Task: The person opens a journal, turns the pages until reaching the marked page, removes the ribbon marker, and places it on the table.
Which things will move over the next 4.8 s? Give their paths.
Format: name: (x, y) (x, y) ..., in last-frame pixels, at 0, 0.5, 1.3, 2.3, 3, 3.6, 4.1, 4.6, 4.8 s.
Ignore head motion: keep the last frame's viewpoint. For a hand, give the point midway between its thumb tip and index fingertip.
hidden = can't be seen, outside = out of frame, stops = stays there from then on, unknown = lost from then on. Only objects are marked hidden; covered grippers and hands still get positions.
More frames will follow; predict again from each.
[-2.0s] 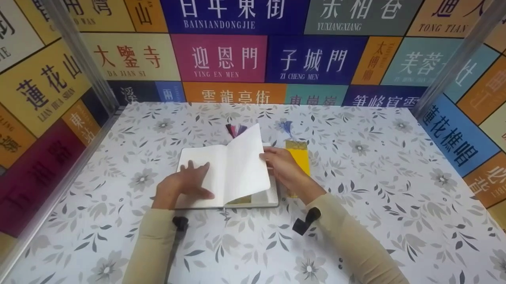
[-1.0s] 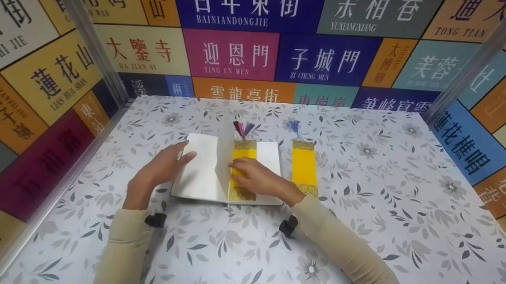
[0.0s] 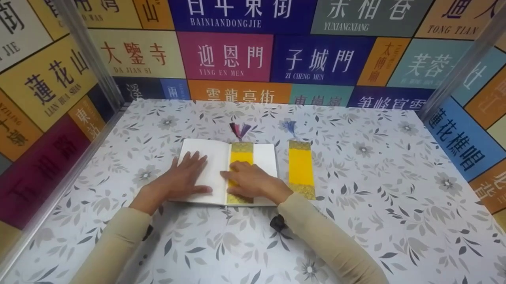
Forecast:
yellow bookmark with purple tassel: (241, 171) (241, 171) (241, 171) (241, 171) (241, 173) (247, 170) (265, 156) (294, 138) (310, 132)
right hand: (229, 177) (230, 178) (239, 174) (254, 158) (252, 164) (257, 162) (276, 143) (308, 128) (324, 121)

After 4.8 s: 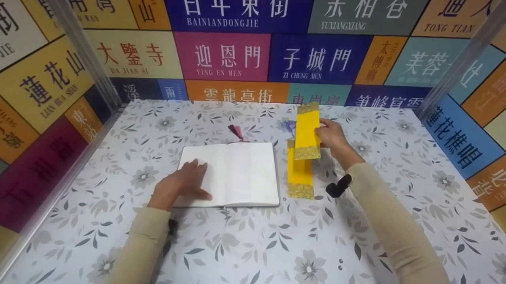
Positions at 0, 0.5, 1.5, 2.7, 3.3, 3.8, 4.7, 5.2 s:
yellow bookmark with purple tassel: (308, 131) (330, 135) (329, 169) stops
right hand: (322, 120) (345, 126) (341, 159) (294, 157) (263, 178) (260, 190) (264, 175) (277, 156)

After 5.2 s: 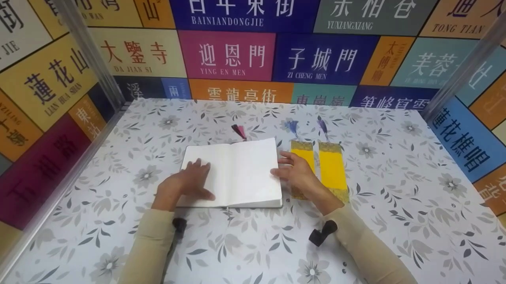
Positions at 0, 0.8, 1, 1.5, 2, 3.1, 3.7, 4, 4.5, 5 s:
left hand: (217, 175) (217, 175) (216, 175) (209, 171) (187, 136) (216, 175) stops
right hand: (280, 157) (277, 155) (274, 152) (254, 146) (235, 178) (233, 188) (235, 185) (242, 165) (252, 159) (252, 162)

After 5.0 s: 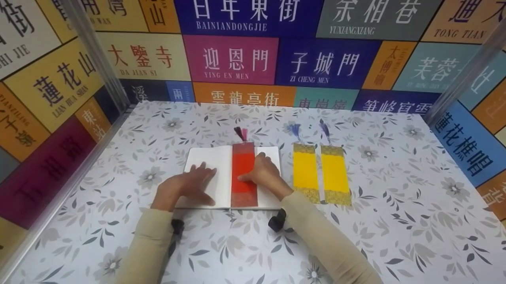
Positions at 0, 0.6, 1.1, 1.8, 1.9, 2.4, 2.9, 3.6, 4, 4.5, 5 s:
red bookmark with pink tassel: (244, 174) (253, 169) (286, 143) (351, 127) (352, 128) (359, 159) (365, 175) (360, 178) stops
right hand: (255, 164) (263, 154) (297, 126) (366, 116) (368, 118) (373, 148) (378, 164) (374, 168) (356, 157) (320, 154) (285, 167)

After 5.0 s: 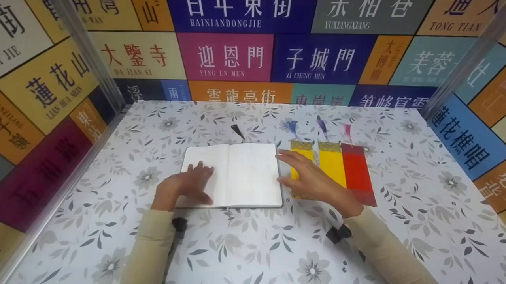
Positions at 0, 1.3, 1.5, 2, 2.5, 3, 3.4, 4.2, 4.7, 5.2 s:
right hand: (282, 164) (259, 192) unknown

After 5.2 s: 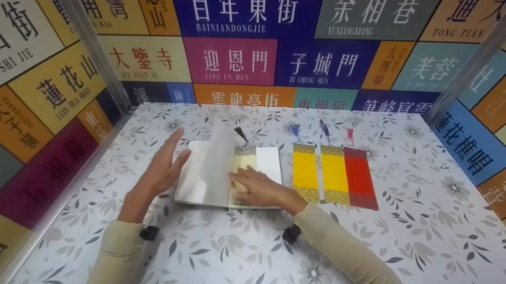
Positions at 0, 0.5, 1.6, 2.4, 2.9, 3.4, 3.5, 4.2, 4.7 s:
cream bookmark with black tassel: (245, 174) (245, 174) (245, 174) (244, 176) (245, 174) (250, 174) (251, 172) (293, 142) (346, 128)
left hand: (193, 135) (213, 155) (224, 177) stops
right hand: (237, 180) (235, 186) (241, 178) (254, 165) (255, 167) (258, 160) (258, 158) (308, 130) (361, 122)

